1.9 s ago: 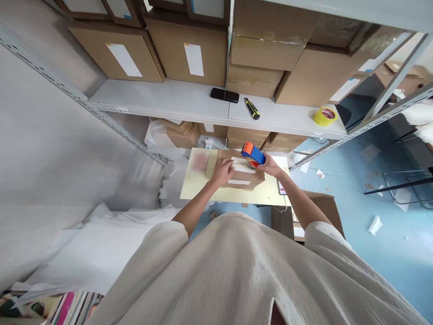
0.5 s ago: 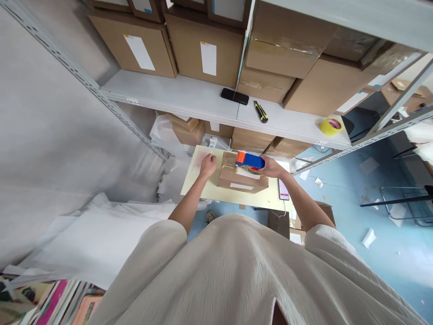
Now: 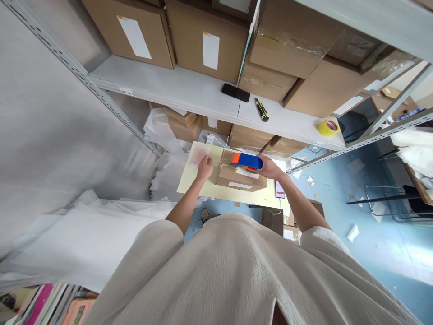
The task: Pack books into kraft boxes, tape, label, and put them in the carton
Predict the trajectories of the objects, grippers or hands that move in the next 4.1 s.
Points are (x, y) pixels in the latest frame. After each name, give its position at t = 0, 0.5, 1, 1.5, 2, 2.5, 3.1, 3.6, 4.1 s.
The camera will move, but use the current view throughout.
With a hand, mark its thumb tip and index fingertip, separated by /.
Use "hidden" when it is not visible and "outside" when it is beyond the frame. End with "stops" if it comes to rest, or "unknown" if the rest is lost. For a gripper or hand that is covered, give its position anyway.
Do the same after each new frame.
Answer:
blue and orange tape dispenser: (248, 162) (246, 162) (245, 161) (247, 161) (288, 169) (290, 176) (275, 176) (275, 181) (271, 181)
left hand: (210, 159)/(211, 163) (218, 163)/(217, 167) (224, 163)/(226, 153) (230, 173)/(230, 153) (228, 171)/(228, 152) (232, 172)/(229, 153) stops
right hand: (253, 171)/(254, 161) (251, 171)/(251, 160) (249, 169)/(251, 160) (253, 172)/(254, 162) (289, 180)/(294, 171) (296, 185)/(296, 177) (283, 184)/(279, 175) (278, 190)/(277, 182) (271, 187)/(271, 186)

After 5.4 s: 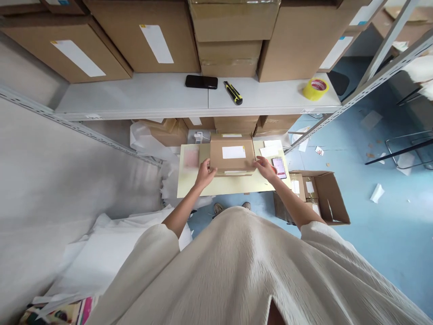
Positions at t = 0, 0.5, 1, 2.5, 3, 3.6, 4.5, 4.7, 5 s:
small kraft box with white labels: (233, 155) (234, 162) (231, 158) (228, 164) (229, 162) (231, 164) stops
left hand: (216, 168)/(210, 158) (219, 161)/(210, 153) (213, 157)/(202, 150) (217, 185)/(215, 167) (217, 187)/(216, 166) (198, 162)/(199, 155) (188, 165)/(185, 161) stops
right hand: (253, 161)/(254, 157) (249, 157)/(251, 152) (255, 150)/(253, 146) (245, 174)/(237, 146) (245, 168)/(236, 143) (247, 176)/(240, 148) stops

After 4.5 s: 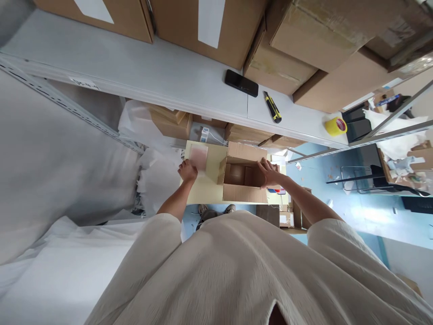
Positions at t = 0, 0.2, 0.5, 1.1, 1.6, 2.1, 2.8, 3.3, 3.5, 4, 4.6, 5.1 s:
blue and orange tape dispenser: (275, 190) (275, 190) (275, 190) (275, 190) (275, 190) (275, 190) (275, 190) (275, 190) (275, 190) (275, 190) (275, 190) (273, 181)
pink book in white wrapping: (198, 158) (198, 157) (198, 157) (195, 149) (240, 146) (245, 175) (245, 175) hidden hidden hidden hidden hidden
left hand: (194, 167)/(190, 161) (193, 165)/(187, 159) (192, 166)/(188, 160) (196, 160)/(192, 157) (237, 159)/(231, 151) (238, 162)/(243, 156) (227, 179)/(226, 168) (229, 179)/(231, 177) (229, 174)/(230, 174) (231, 173)/(236, 166) (237, 182)/(240, 172) (238, 183)/(238, 172)
right hand: (259, 190)/(257, 161) (258, 190)/(257, 161) (258, 189)/(257, 161) (257, 189)/(255, 160) (257, 187)/(256, 160) (267, 176)/(270, 159) (268, 167)/(268, 156) (263, 170)/(267, 152) (265, 167)/(269, 154) (263, 173)/(264, 165) (268, 177)/(267, 172) (269, 188)/(268, 187)

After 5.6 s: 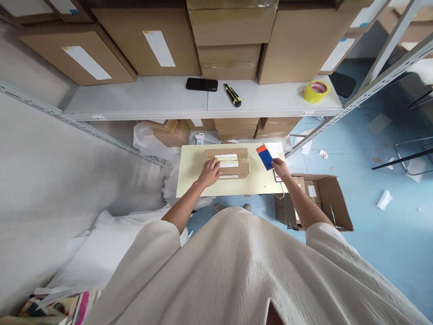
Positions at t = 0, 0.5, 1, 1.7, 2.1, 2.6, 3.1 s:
blue and orange tape dispenser: (265, 157) (232, 151) (236, 151) (244, 154) stops
left hand: (220, 172)/(221, 162) (221, 172)/(223, 163) (221, 172)/(223, 162) (229, 153)/(232, 147) (233, 153)/(235, 146) (230, 154)/(232, 146) (229, 152)/(224, 145)
right hand: (270, 161)/(269, 162) (239, 151)/(240, 152) (238, 162)/(242, 153) (244, 165)/(247, 156) stops

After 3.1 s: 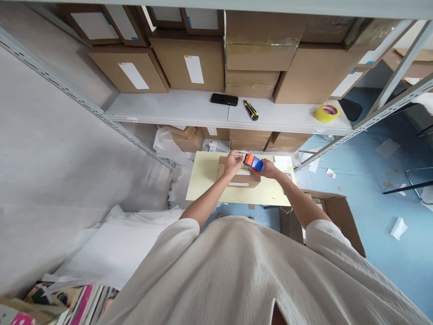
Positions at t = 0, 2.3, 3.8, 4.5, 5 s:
blue and orange tape dispenser: (253, 162) (246, 162) (246, 164) (287, 167) (267, 171)
left hand: (243, 159)/(240, 152) (211, 167)/(206, 163) (230, 177)/(227, 158) stops
right hand: (254, 175)/(257, 165) (253, 172)/(255, 162) (256, 172)/(254, 165) (300, 174)/(295, 168) (279, 178)/(273, 171)

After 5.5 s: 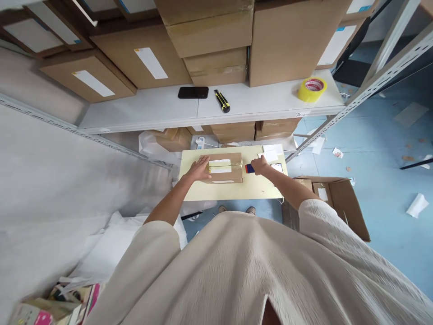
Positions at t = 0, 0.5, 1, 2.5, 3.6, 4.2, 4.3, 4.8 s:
blue and orange tape dispenser: (250, 168) (261, 168) (257, 170) (260, 174) (261, 172) (237, 163) (229, 161) (221, 164)
small kraft box with white labels: (221, 168) (222, 168) (221, 169) (214, 165) stops
left hand: (212, 177)/(210, 157) (212, 176)/(211, 157) (208, 177)/(207, 167) (211, 183)/(212, 171) (214, 176)/(213, 170) (214, 157)/(217, 159) (212, 154)/(213, 156) (211, 161)/(208, 156)
right hand: (256, 174)/(253, 167) (263, 171)/(265, 172) (253, 174)/(254, 171) (249, 178)/(250, 172) (264, 178)/(264, 177) unknown

